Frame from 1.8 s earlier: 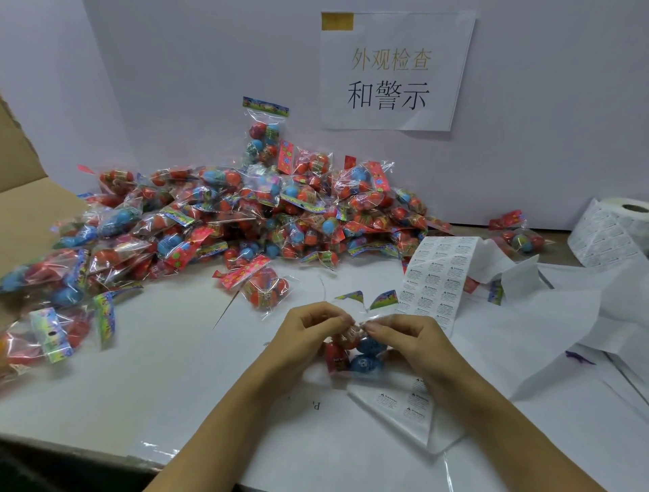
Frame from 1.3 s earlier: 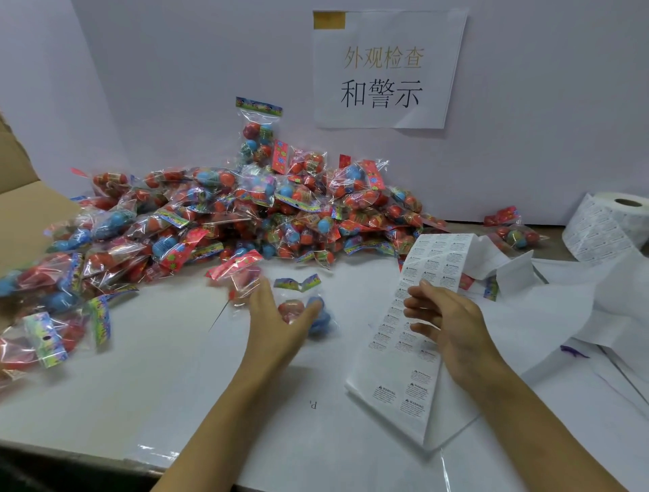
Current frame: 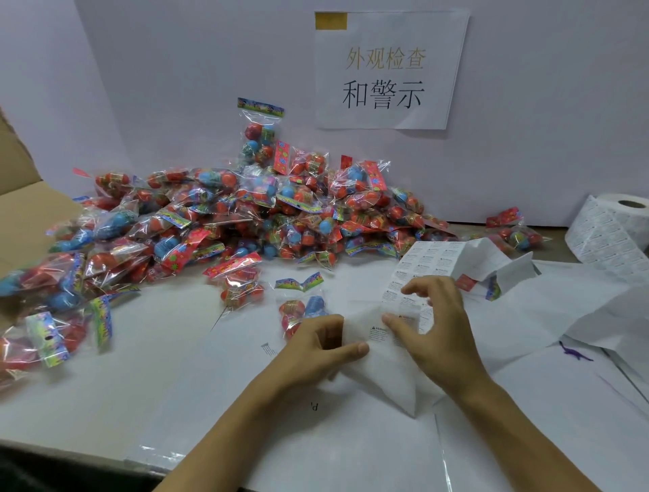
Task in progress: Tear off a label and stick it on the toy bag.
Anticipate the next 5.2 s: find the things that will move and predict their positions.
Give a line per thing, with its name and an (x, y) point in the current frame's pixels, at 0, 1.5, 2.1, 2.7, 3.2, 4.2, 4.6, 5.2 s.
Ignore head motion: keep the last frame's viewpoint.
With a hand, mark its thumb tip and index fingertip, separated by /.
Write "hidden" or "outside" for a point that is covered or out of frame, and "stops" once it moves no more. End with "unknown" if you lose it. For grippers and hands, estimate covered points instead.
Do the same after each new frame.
bag of red and blue toy eggs with blue-green header: (301, 308) (301, 308) (301, 308) (301, 308) (306, 306) (354, 342) (361, 333) (359, 313)
long white strip of label backing paper: (406, 299) (396, 300) (428, 290) stops
small white warning label: (379, 334) (368, 347) (389, 313) (368, 324) (410, 253) (409, 265) (435, 260) (457, 260)
left hand: (364, 342)/(362, 339) (367, 350)/(364, 337) (372, 336)/(385, 336) (367, 323)/(378, 332) (317, 323)/(315, 306) (347, 316)/(350, 324) (356, 306)/(354, 305) (369, 344)/(361, 302)
right hand: (387, 317)/(398, 296) (371, 345)/(379, 349) (389, 309)/(393, 315) (372, 326)/(374, 328) (383, 307)/(415, 257) (368, 320)/(408, 266) (379, 309)/(433, 262) (411, 283)/(443, 260)

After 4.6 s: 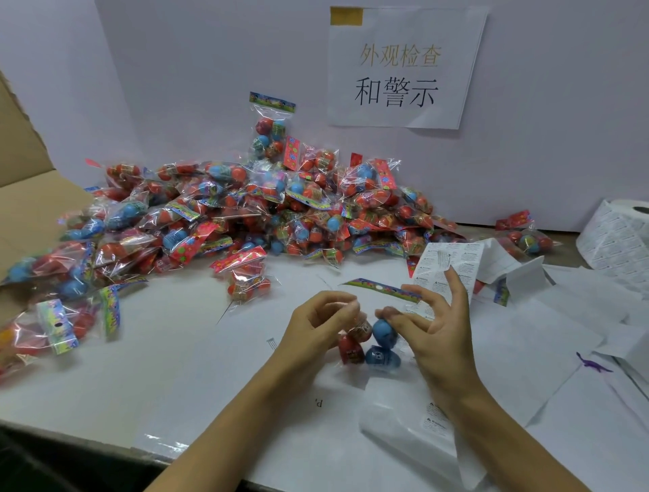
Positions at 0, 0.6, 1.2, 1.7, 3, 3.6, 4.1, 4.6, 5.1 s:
bag of red and blue toy eggs with blue-green header: (369, 331) (367, 311) (349, 295) (350, 298) (351, 302) (350, 298) (347, 294) (349, 296) (395, 311)
small white warning label: (445, 261) (468, 261) (367, 323) (366, 325) (365, 330) (366, 326) (361, 321) (364, 326) (385, 344)
left hand: (364, 304)/(362, 303) (376, 342)/(368, 300) (355, 307)/(352, 292) (369, 331)/(354, 296) (360, 316)/(353, 297) (363, 313)/(354, 294) (366, 324)/(357, 292) (358, 320)/(353, 297) (374, 326)/(368, 302)
right hand: (386, 308)/(443, 262) (421, 282)/(453, 261) (375, 318)/(375, 321) (374, 320)/(376, 324) (372, 318)/(376, 317) (381, 319)/(373, 314) (366, 324)/(370, 306) (382, 311)/(374, 314) (407, 305)/(407, 307)

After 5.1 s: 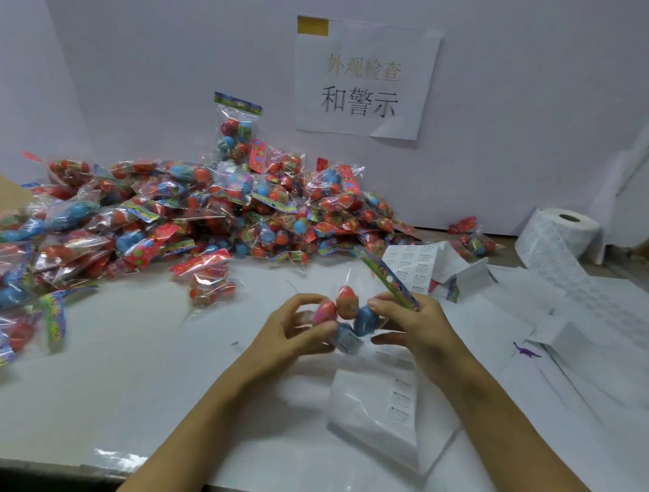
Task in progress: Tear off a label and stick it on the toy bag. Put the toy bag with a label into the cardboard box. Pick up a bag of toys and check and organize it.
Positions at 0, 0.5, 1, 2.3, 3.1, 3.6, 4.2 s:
bag of red and blue toy eggs with blue-green header: (357, 309) outside hidden hidden hidden hidden hidden
bag of red toy eggs with red header: (209, 281) hidden hidden (212, 277) (329, 288) (324, 316) (331, 329)
small white warning label: (348, 342) outside hidden hidden hidden hidden hidden
right hand: (368, 303)/(368, 306) (634, 466)/(626, 459) (596, 376)/(593, 386) (332, 337)/(328, 332) (339, 308)/(337, 293) (338, 315)/(331, 313) (338, 307)/(334, 316)

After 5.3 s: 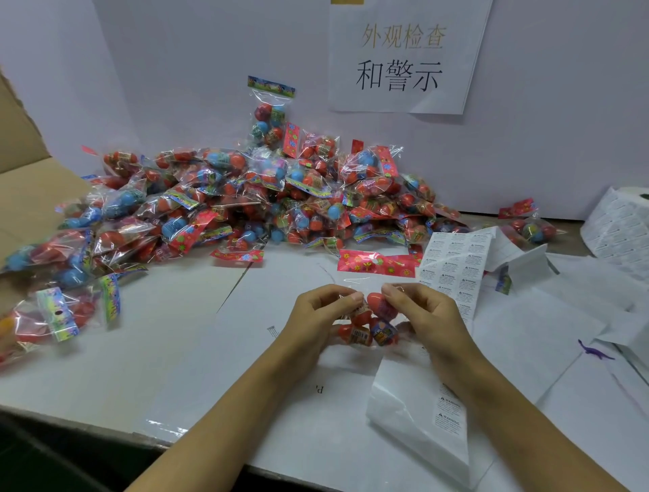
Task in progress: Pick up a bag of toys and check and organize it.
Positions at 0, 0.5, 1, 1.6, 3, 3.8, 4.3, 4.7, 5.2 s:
bag of red toy eggs with red header: (372, 309) (371, 289) (375, 292) (361, 281) (368, 282) (373, 274) (373, 276) (373, 283) (343, 266)
left hand: (362, 293)/(365, 302) (341, 269)/(364, 288) (358, 295)/(354, 284) (371, 303)/(359, 287) (370, 295)/(370, 299) (370, 301)/(381, 310) (354, 304)/(375, 313) (342, 333)/(380, 329) (358, 308)/(371, 298)
right hand: (387, 288)/(379, 291) (363, 314)/(379, 281) (386, 294)/(377, 283) (388, 287)/(370, 282) (381, 293)/(375, 280) (374, 305)/(380, 326) (396, 306)/(375, 319) (408, 315)/(386, 326) (356, 314)/(366, 290)

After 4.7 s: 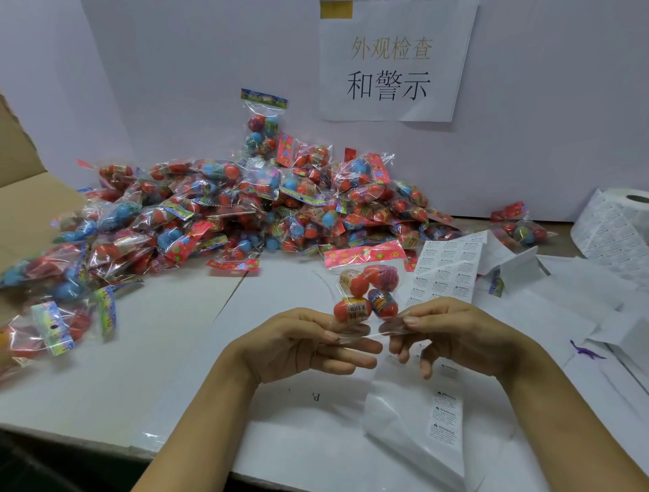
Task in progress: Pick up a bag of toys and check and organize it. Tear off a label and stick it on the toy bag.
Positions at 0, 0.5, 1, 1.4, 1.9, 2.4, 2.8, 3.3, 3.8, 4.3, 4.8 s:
bag of red toy eggs with red header: (366, 289) (337, 272) (379, 265) (366, 271) (370, 271) (348, 304) (338, 306) (353, 329) (371, 324) (323, 307) (317, 294)
left hand: (336, 339)/(374, 335) (353, 314)/(366, 304) (352, 301)/(350, 277) (360, 306)/(356, 312) (339, 298)/(358, 306) (325, 280)/(345, 291) (329, 289)/(337, 293) (349, 307)/(351, 311) (361, 309)/(356, 303) (322, 301)/(288, 270) (388, 387)/(371, 374)
right hand: (401, 320)/(380, 331) (350, 321)/(360, 296) (380, 288)/(366, 300) (372, 288)/(363, 315) (389, 304)/(376, 325) (367, 332)/(361, 358) (371, 317)/(362, 316) (362, 308)/(354, 316) (378, 298)/(372, 307) (414, 272)/(397, 286) (421, 279)/(406, 287)

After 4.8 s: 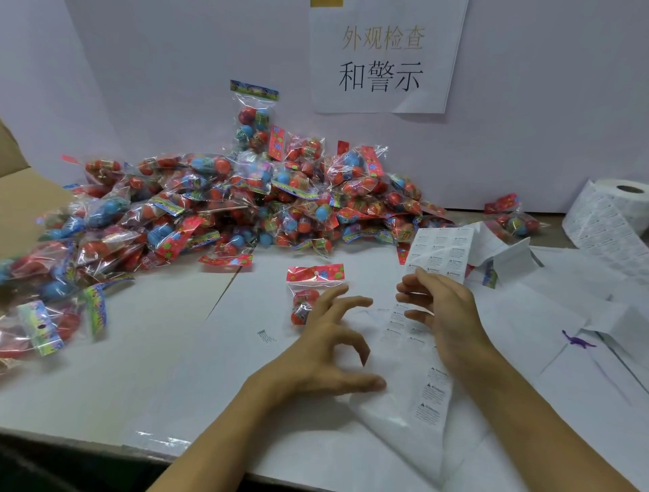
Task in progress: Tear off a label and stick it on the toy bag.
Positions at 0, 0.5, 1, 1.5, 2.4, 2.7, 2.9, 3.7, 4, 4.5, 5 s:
long white strip of label backing paper: (431, 274) (406, 274) (393, 274) (401, 271) (391, 278) (390, 278) (389, 278) (379, 276) (419, 275) (426, 271) (426, 271)
small white warning label: hidden (373, 316) (373, 302) (365, 315) (359, 330) (354, 329) (363, 336) (397, 313) (408, 279) (360, 304) (376, 313)
left hand: (383, 380)/(366, 368) (347, 295)/(334, 296) (355, 329)/(362, 303) (362, 318)/(363, 293) (362, 331)/(362, 296) (355, 330)/(359, 298) (356, 334)/(360, 304) (366, 337)/(351, 281) (387, 354)/(379, 346) (358, 298)/(369, 308) (349, 294)/(351, 314)
right hand: (415, 271)/(400, 280) (372, 303)/(370, 280) (381, 303)/(386, 298) (357, 326)/(363, 309) (363, 332)/(368, 335) (359, 335)/(362, 337) (363, 337)/(374, 348) (399, 301)/(411, 318) (413, 275)/(412, 283) (356, 314)/(353, 292) (376, 314)/(375, 316)

